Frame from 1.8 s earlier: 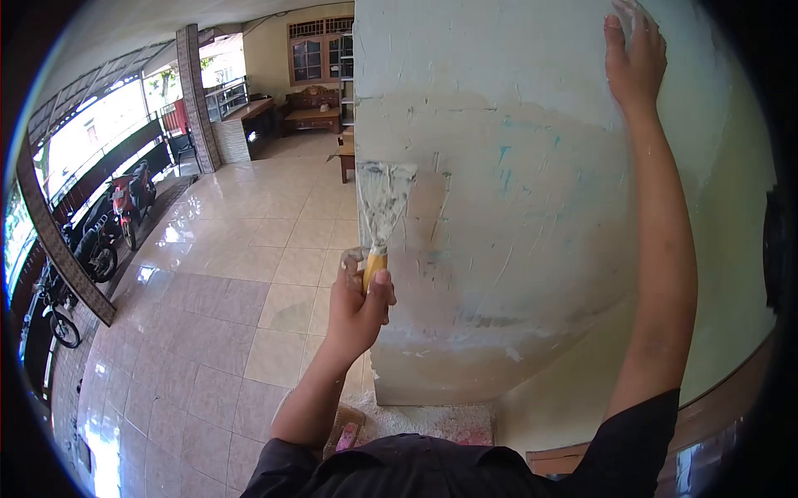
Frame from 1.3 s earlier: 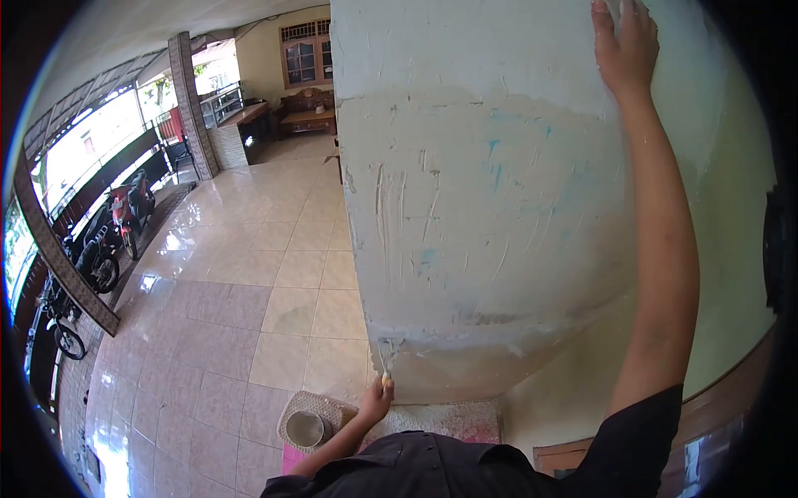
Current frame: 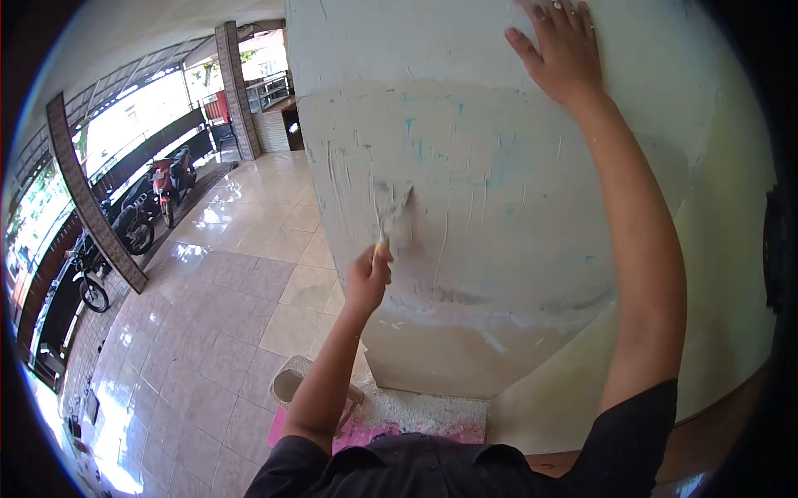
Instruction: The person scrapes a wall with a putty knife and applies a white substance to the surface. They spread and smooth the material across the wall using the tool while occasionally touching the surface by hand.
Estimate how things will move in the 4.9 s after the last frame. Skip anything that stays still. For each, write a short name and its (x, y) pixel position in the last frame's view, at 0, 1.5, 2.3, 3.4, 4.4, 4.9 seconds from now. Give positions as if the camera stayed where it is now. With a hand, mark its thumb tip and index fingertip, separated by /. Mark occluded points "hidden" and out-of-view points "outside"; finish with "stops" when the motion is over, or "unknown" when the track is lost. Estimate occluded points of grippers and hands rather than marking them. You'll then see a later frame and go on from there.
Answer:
putty knife with yellow handle: (385, 225) (433, 313) (434, 350) (458, 269) (444, 335) (458, 323)
left hand: (383, 249)/(389, 264) (433, 335)/(439, 345) (435, 361)/(439, 375) (460, 296)/(461, 312) (443, 348)/(443, 356) (453, 333)/(448, 340)
right hand: (518, 31)/outside (526, 57)/(542, 14) (530, 60)/(545, 16) (533, 63)/(549, 21) (528, 60)/(547, 19) (528, 59)/(547, 20)

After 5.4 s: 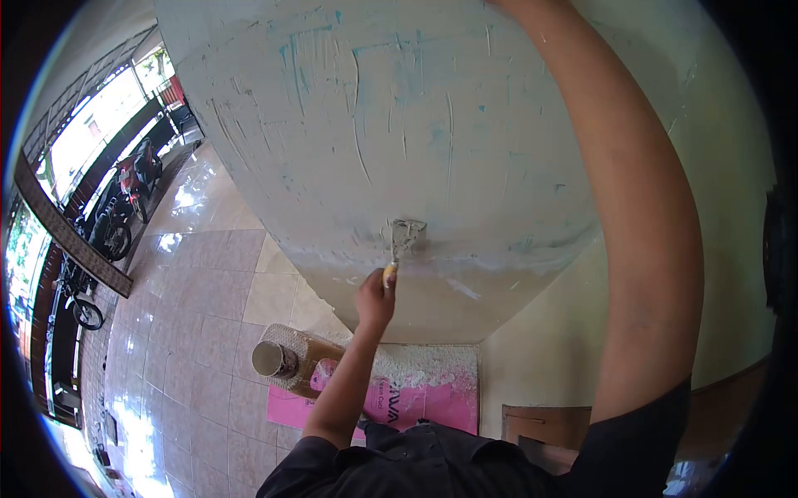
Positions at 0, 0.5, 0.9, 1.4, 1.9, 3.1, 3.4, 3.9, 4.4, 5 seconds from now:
putty knife with yellow handle: (399, 250) (387, 294) (360, 286) (312, 264) (427, 255) (409, 167) (384, 172) (407, 181) (389, 132) (427, 188)
left hand: (393, 275)/(387, 281) (388, 314)/(390, 318) (359, 305)/(361, 311) (299, 289)/(325, 301) (276, 185)/(265, 184) unknown
right hand: outside outside outside (335, 195)/(353, 153) (392, 265)/(402, 259) (396, 199)/(406, 195) (390, 198)/(408, 189) (391, 208)/(409, 207) (376, 166)/(398, 168) (413, 212)/(430, 214)

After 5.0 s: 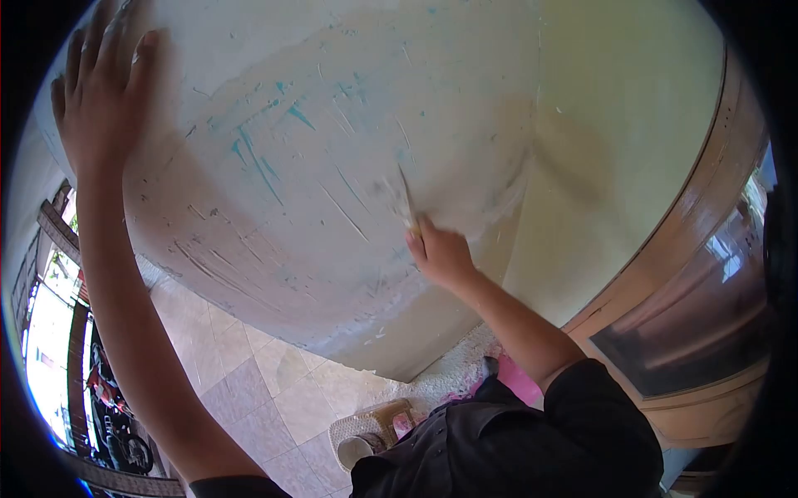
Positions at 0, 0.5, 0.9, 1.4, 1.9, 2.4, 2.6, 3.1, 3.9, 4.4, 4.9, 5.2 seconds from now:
putty knife with yellow handle: (404, 209) (392, 161) (382, 163) (426, 138) (470, 125) (414, 168) (460, 200) (465, 263) (503, 146) (492, 253) (363, 157) (401, 167)
right hand: (408, 235)/(419, 228) (409, 197)/(421, 187) (405, 179)/(412, 159) (439, 167)/(452, 152) (476, 160)/(474, 164) (427, 192)/(439, 181) (468, 225)/(477, 218) (464, 276)/(472, 268) (508, 173)/(510, 167) (491, 273)/(496, 260) (384, 199)/(383, 169) (418, 211)/(421, 180)

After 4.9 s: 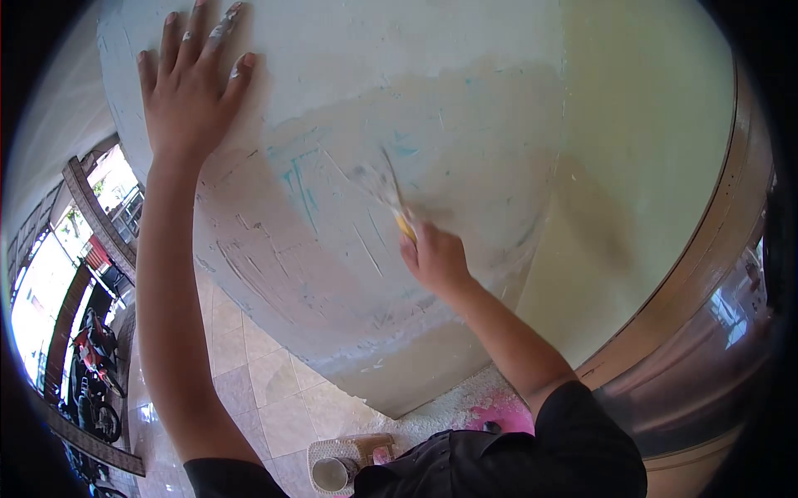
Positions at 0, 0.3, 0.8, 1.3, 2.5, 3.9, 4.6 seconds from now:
putty knife with yellow handle: (391, 203) (423, 218) (420, 236) (384, 254) (401, 257) (418, 278) (456, 210)
right hand: (404, 243)/(408, 217) (431, 257)/(438, 231) (426, 274)/(433, 247) (396, 290)/(398, 269) (409, 290)/(412, 269) (422, 305)/(430, 288) (468, 246)/(476, 229)

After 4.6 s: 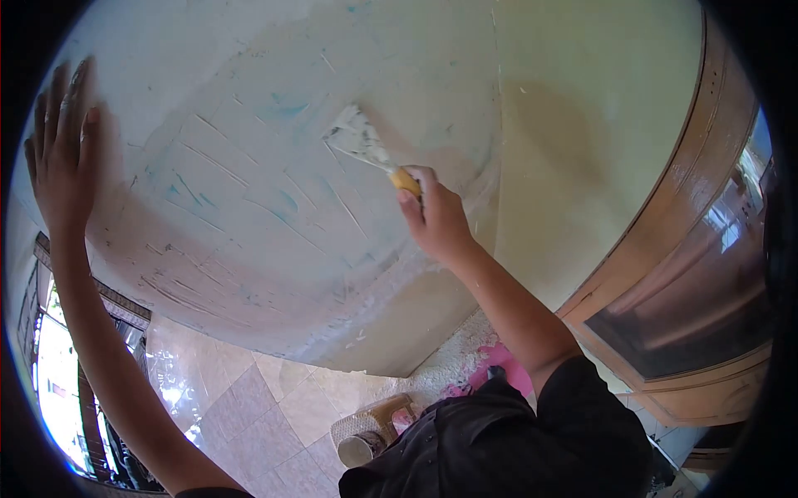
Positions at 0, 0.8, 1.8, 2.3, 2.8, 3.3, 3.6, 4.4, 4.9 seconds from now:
putty knife with yellow handle: (379, 157) (389, 78) (494, 169) (465, 105) (464, 103) (462, 103) (467, 98) (469, 98) (451, 25)
left hand: (93, 115)/(87, 64) outside unknown
right hand: (403, 195)/(410, 172) (408, 115)/(419, 99) (498, 194)/(501, 186) (481, 129)/(484, 119) (478, 127)/(482, 120) (477, 127)/(480, 123) (481, 122)/(484, 119) (483, 123)/(482, 120) (467, 53)/(466, 52)

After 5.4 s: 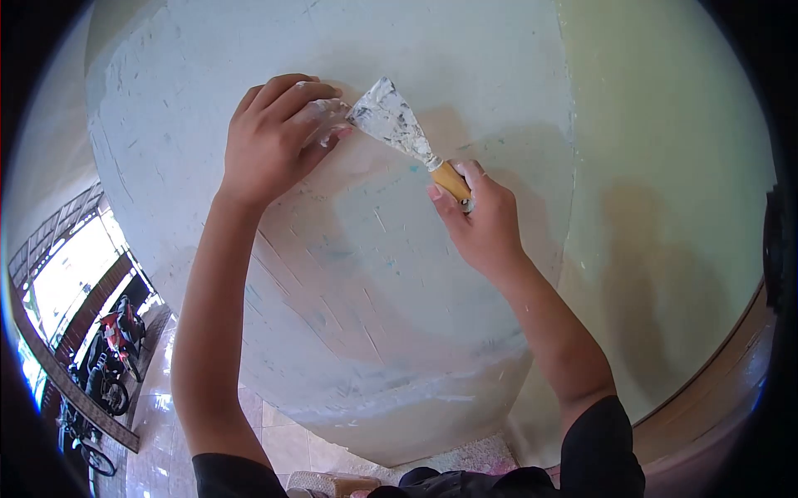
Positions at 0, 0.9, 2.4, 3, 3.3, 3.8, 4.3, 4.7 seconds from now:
putty knife with yellow handle: (416, 146) (524, 318) (519, 241) (505, 311) (494, 400) (514, 334) (550, 281) (526, 378)
left hand: (331, 128)/(332, 109) (326, 110)/(311, 100) (315, 94)/(316, 57) (316, 93)/(317, 54) (315, 92)/(318, 53) (312, 96)/(314, 57) (312, 94)/(311, 55) (314, 89)/(305, 52)
right hand: (433, 188)/(447, 179) (518, 339)/(524, 334) (523, 275)/(532, 266) (504, 336)/(515, 333) (498, 412)/(506, 408) (508, 352)/(518, 348) (544, 301)/(549, 301) (524, 390)/(529, 391)

